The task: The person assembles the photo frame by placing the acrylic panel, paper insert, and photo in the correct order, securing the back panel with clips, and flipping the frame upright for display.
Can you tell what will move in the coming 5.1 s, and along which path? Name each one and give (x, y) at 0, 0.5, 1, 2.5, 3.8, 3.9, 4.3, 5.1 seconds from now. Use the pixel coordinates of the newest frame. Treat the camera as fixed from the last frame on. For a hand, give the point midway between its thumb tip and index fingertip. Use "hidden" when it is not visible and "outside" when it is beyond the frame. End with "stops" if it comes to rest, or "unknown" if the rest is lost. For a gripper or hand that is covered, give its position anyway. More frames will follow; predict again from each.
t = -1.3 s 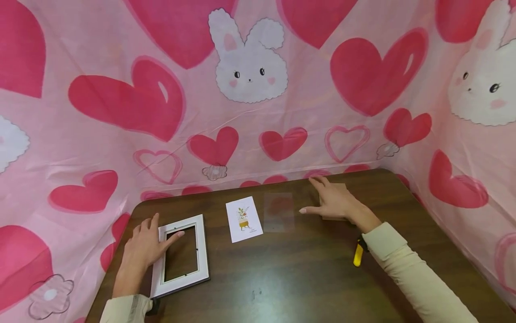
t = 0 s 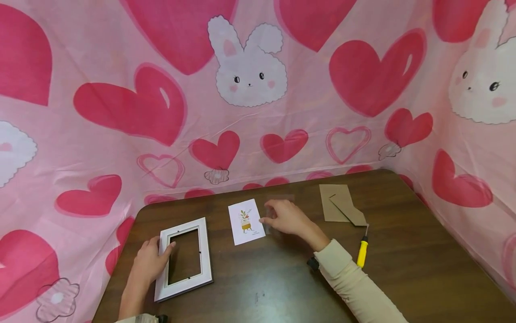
white picture frame: (184, 257) (184, 257) (184, 257) (183, 258) (184, 258) (184, 258) (186, 256) (202, 251)
left hand: (162, 243) (158, 245) (160, 249) (165, 259) (164, 258) (164, 258) (166, 256) (180, 251)
right hand: (262, 216) (241, 224) (227, 232) (200, 259) (203, 259) (204, 260) (205, 258) (221, 252)

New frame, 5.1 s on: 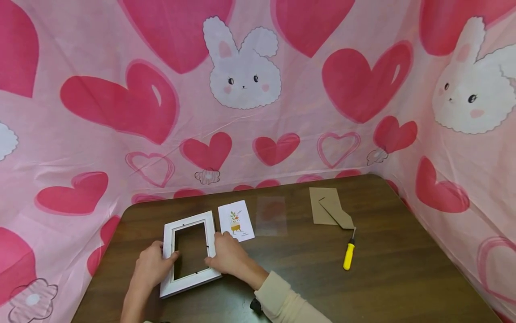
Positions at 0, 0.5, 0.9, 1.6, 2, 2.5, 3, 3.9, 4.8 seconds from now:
white picture frame: (190, 252) (199, 251) (209, 252) (228, 259) (241, 262) (249, 266) (256, 272) (262, 275) (266, 275)
left hand: (168, 252) (175, 252) (186, 252) (205, 257) (219, 259) (227, 264) (236, 272) (242, 274) (246, 274)
right hand: (210, 254) (217, 254) (229, 253) (246, 255) (258, 261) (267, 263) (275, 269) (282, 274) (286, 276)

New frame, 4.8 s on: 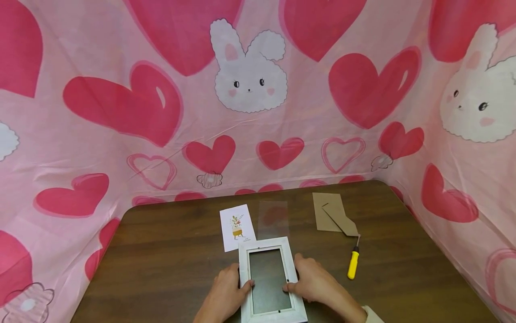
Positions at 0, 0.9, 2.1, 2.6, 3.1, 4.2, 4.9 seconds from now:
clear acrylic panel: (273, 220) (273, 220) (273, 220) (273, 220) (272, 219) (268, 212) (264, 211)
left hand: (248, 280) (244, 267) (251, 221) (255, 213) (258, 211) (255, 208) (249, 214)
right hand: (290, 284) (289, 263) (292, 215) (289, 208) (286, 207) (281, 208) (278, 211)

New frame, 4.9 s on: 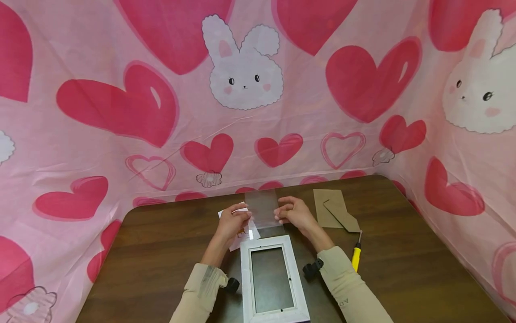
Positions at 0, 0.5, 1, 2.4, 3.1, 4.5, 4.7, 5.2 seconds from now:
clear acrylic panel: (263, 209) (263, 218) (264, 229) (267, 251) (270, 266) (271, 281) stops
left hand: (249, 212) (249, 222) (247, 234) (248, 231) (251, 245) (253, 258) stops
right hand: (277, 208) (276, 210) (272, 213) (274, 229) (275, 243) (278, 254) stops

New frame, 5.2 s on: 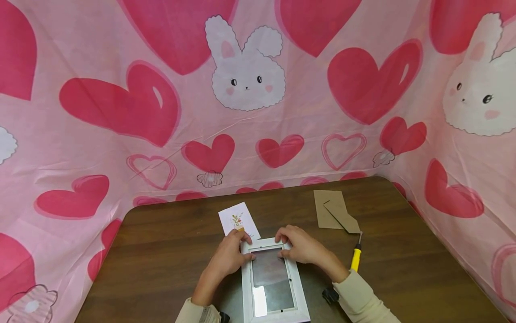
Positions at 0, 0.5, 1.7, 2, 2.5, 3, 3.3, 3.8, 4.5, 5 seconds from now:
clear acrylic panel: (272, 281) (273, 294) stops
white photo card with plant print: (239, 225) (239, 225) (239, 225) (239, 225) (240, 226) (239, 224) (237, 222) (235, 216) (260, 228) (265, 231)
left hand: (253, 255) (250, 253) (235, 233) (224, 225) (214, 221) (221, 225) (225, 228) (223, 223) (239, 231) (261, 231)
right hand: (278, 252) (276, 249) (266, 235) (258, 230) (252, 221) (248, 223) (246, 223) (250, 213) (270, 225) (264, 233)

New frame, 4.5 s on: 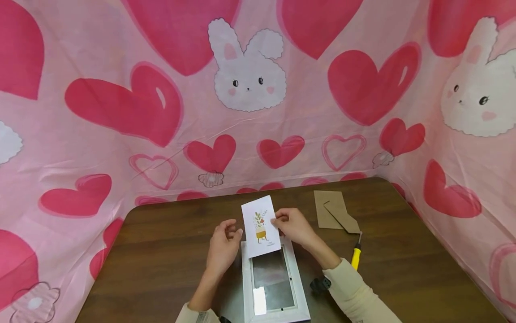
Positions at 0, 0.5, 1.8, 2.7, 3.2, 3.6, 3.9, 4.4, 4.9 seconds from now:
white photo card with plant print: (261, 227) (266, 229) (264, 236) (267, 251) (268, 257) (270, 269) (271, 277) stops
left hand: (240, 229) (262, 229) (255, 233) (247, 227) (251, 236) (253, 244) (254, 250) (254, 254) (251, 250)
right hand: (271, 224) (265, 231) (276, 217) (275, 230) (277, 233) (277, 243) (278, 247) (278, 250) (282, 247)

